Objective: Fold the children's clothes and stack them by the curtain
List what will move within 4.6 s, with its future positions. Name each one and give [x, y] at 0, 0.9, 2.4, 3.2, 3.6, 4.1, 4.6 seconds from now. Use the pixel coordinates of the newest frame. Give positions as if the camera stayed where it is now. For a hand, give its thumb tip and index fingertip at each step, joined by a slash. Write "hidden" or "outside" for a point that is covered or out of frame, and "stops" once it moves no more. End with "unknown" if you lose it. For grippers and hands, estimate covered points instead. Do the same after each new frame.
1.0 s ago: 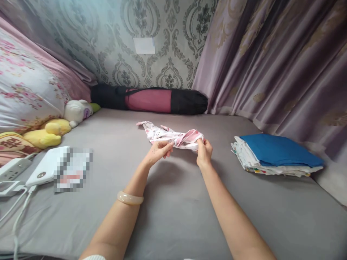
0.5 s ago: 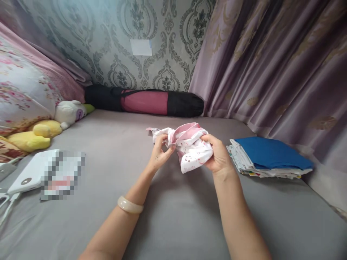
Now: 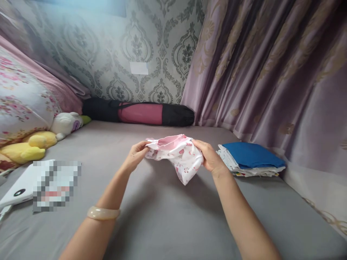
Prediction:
white and pink patterned child's shirt: [178, 153] [172, 118] [162, 130] [168, 127] [163, 160] [166, 169] [162, 172]
left hand: [153, 146]/[154, 145] [138, 96]/[139, 99] [144, 94]/[142, 94] unknown
right hand: [191, 140]/[188, 144] [206, 96]/[205, 98] [204, 98]/[204, 101] [212, 100]/[208, 103] [196, 120]/[195, 124] [187, 147]/[183, 146] [184, 144]/[182, 144]

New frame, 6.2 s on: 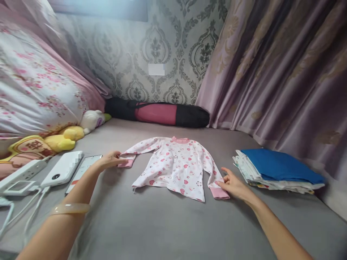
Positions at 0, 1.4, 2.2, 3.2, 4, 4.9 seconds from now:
right hand: [217, 181]/[219, 169] [217, 149]/[214, 150] [188, 140]/[184, 138] [233, 163]/[225, 159] [234, 150]/[231, 148] [207, 185]/[203, 178]

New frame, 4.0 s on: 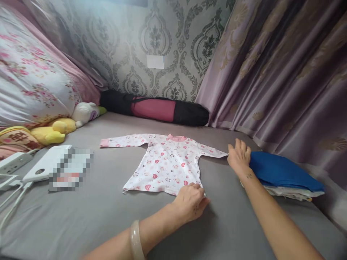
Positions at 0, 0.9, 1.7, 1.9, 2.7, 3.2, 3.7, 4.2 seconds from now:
left hand: [206, 199]/[201, 200] [137, 172]/[136, 167] [134, 172]/[134, 172] unknown
right hand: [233, 151]/[229, 150] [202, 187]/[198, 179] [204, 192]/[197, 186] [205, 193]/[198, 191] [180, 157]/[186, 152] [184, 144]/[189, 141] [166, 145]/[166, 141] [169, 137]/[165, 136]

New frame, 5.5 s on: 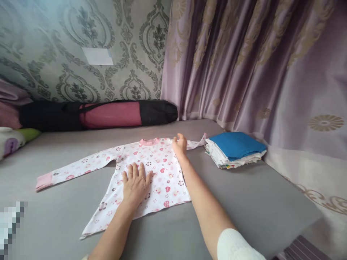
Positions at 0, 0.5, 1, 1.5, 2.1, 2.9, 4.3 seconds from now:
left hand: [150, 174]/[141, 164] [152, 170]/[147, 167] [167, 148]/[169, 145] [173, 141]/[174, 140] [174, 147]/[175, 146] [178, 149]/[176, 141] [137, 161]/[140, 155]
right hand: [175, 139]/[176, 134] [192, 144]/[197, 140] [198, 137]/[199, 136] [199, 134]/[211, 131] [202, 133]/[209, 125] [189, 130]/[193, 120] [175, 143]/[169, 141]

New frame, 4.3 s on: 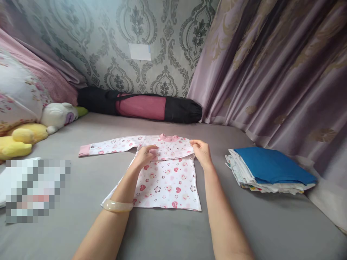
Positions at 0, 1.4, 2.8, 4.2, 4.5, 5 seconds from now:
white and pink patterned child's shirt: [165, 173] [161, 172] [161, 172] [157, 173] stops
left hand: [155, 154]/[158, 149] [151, 140]/[153, 134] [156, 145]/[155, 141] [110, 141]/[107, 141] [105, 144]/[92, 145] [101, 147]/[83, 147]
right hand: [195, 145]/[188, 143] [170, 145]/[173, 137] [180, 144]/[186, 138] [170, 142]/[175, 137] [170, 142]/[172, 135] [145, 147]/[149, 139]

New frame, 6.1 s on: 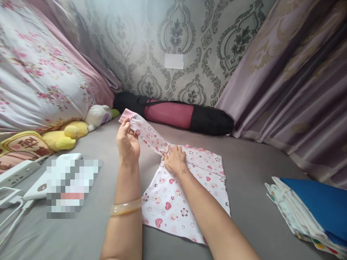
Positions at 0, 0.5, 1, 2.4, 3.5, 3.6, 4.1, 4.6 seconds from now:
white and pink patterned child's shirt: [184, 189] [191, 190] [190, 195] [185, 190] stops
left hand: [129, 123]/[130, 117] [166, 123]/[169, 117] [208, 152]/[205, 144] [183, 155]/[178, 147] [193, 159]/[192, 152] [192, 159]/[192, 152] [188, 156]/[187, 149] [184, 159]/[183, 150]
right hand: [165, 153]/[168, 146] [169, 150]/[170, 145] [212, 162]/[205, 159] [219, 166]/[219, 157] [196, 159]/[196, 152] [196, 160]/[195, 152] [201, 159]/[201, 152] [205, 162]/[205, 155]

